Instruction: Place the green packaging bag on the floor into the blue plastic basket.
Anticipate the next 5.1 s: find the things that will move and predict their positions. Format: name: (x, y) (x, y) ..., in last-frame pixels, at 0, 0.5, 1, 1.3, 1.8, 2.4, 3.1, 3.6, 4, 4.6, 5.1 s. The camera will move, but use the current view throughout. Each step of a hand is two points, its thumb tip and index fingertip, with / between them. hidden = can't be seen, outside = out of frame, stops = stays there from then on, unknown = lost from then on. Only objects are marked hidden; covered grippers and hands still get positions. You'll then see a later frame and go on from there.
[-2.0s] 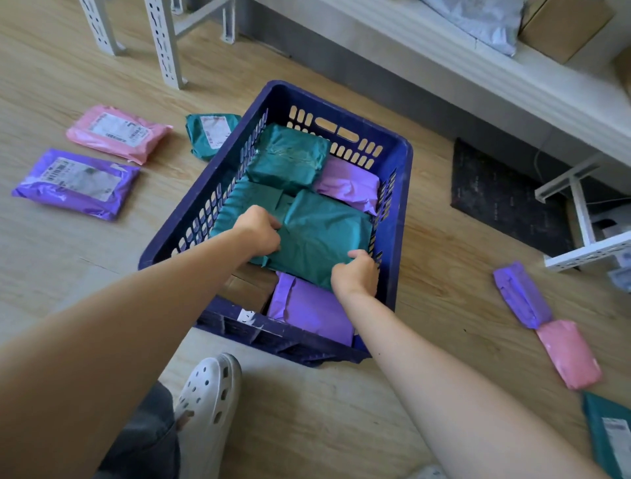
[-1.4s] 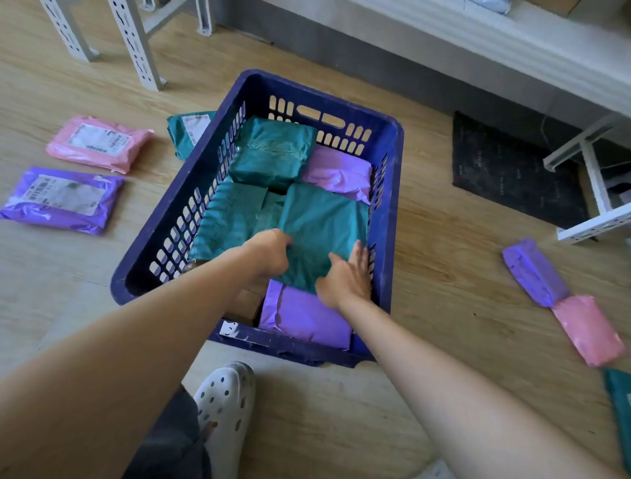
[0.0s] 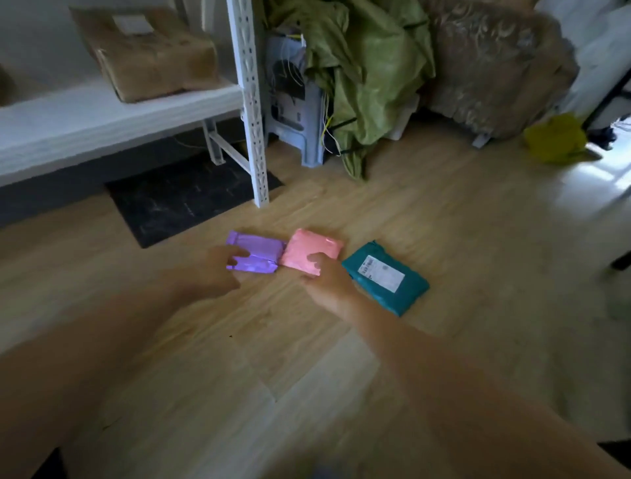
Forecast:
green packaging bag with white label: (385, 277) (385, 277) (385, 277) (385, 277) (384, 277) (404, 250) (446, 50) outside outside hidden hidden
left hand: (241, 288)/(245, 255) (322, 238)/(323, 215) (378, 201)/(370, 191) (378, 222)/(367, 215) (372, 252)/(367, 245) (383, 220)/(376, 218) (398, 18)/(377, 27) outside unknown
right hand: (300, 275)/(307, 259) (390, 243)/(402, 235) (453, 218)/(469, 224) (435, 249)/(447, 255) (407, 283)/(423, 288) (426, 250)/(441, 258) (499, 29)/(504, 20) outside outside unknown

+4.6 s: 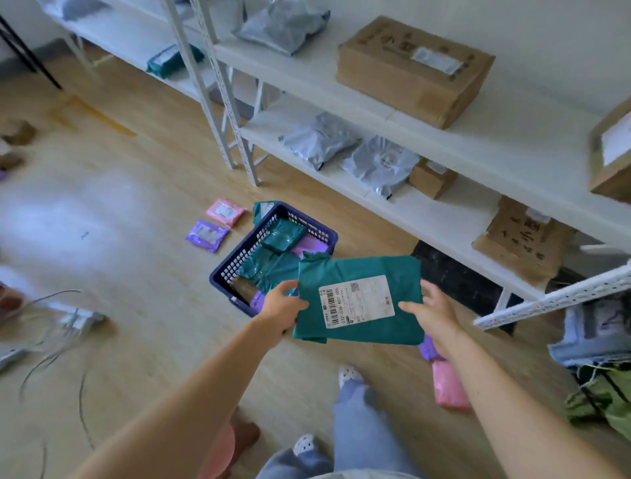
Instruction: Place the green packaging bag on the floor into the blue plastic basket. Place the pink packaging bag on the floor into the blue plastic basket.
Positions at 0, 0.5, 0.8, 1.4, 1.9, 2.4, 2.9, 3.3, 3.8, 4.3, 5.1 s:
green packaging bag with white label: (359, 299) (308, 240) (294, 234) (297, 250) (301, 255) (307, 244) stops
left hand: (304, 305)/(304, 284) (271, 259)/(268, 251) (267, 254)/(264, 249) (278, 267)/(278, 266) (291, 269)/(288, 268) (296, 251)/(291, 250) (326, 221)/(325, 218) (382, 244)/(381, 239) (469, 328)/(467, 322) (482, 367)/(484, 361) (448, 366)/(452, 363)
right hand: (399, 306)/(413, 282) (335, 227)/(337, 212) (315, 219)/(317, 208) (310, 236)/(313, 228) (311, 241)/(312, 235) (313, 233)/(317, 226) (346, 223)/(356, 221) (406, 260)/(414, 264) (482, 358)/(491, 365) (489, 398)/(498, 407) (453, 392)/(463, 403)

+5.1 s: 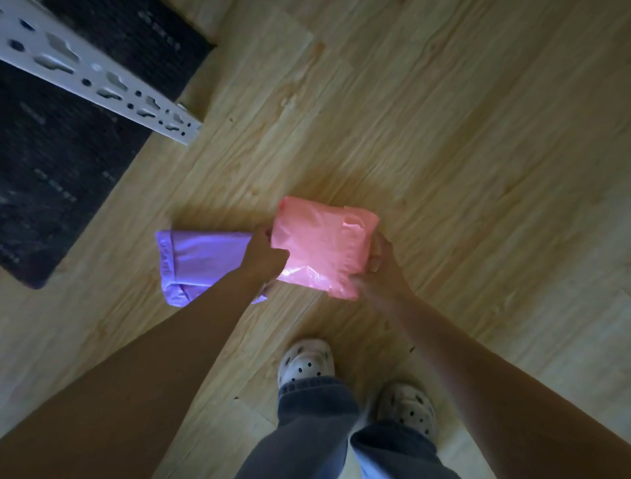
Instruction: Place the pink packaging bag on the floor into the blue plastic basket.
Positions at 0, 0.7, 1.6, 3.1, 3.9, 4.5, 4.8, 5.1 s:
pink packaging bag: (321, 246) (342, 250) (338, 329) hidden hidden outside outside outside
left hand: (284, 255)/(279, 231) (313, 263)/(302, 235) (280, 369)/(209, 312) unknown
right hand: (340, 276)/(364, 233) (370, 259)/(383, 220) (427, 373)/(434, 238) unknown

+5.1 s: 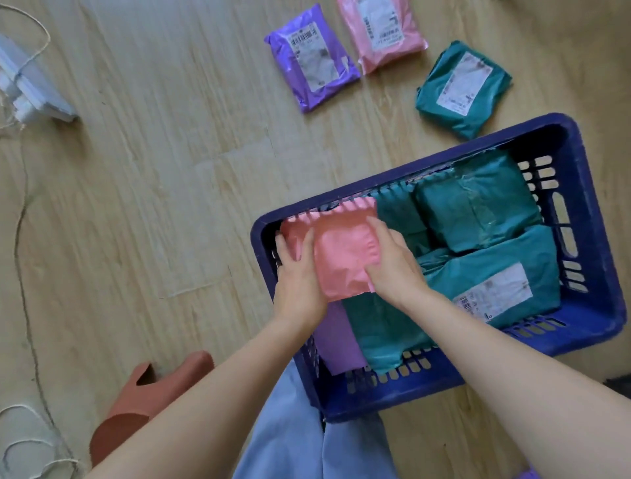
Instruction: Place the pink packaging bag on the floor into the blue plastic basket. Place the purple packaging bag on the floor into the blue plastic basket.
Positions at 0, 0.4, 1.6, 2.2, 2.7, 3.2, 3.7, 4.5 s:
pink packaging bag: (333, 249) (322, 243) (331, 256) stops
left hand: (308, 292)/(311, 225) (314, 275)/(321, 221) (360, 297)/(399, 220) unknown
right hand: (379, 263)/(368, 213) (341, 260)/(334, 222) (491, 300)/(525, 221) unknown

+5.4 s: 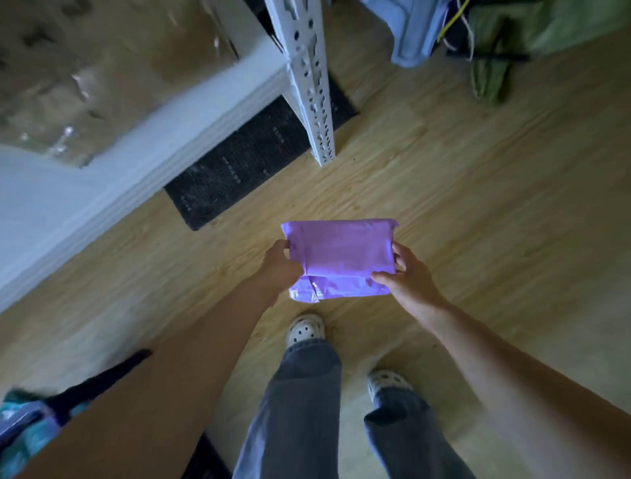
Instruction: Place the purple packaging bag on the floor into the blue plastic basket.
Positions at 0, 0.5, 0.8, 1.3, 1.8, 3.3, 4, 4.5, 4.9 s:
purple packaging bag: (340, 260) (226, 455) hidden hidden hidden outside outside outside outside
left hand: (298, 271)/(296, 249) outside/(85, 429) unknown
right hand: (373, 276)/(379, 246) (389, 453)/(372, 315) unknown

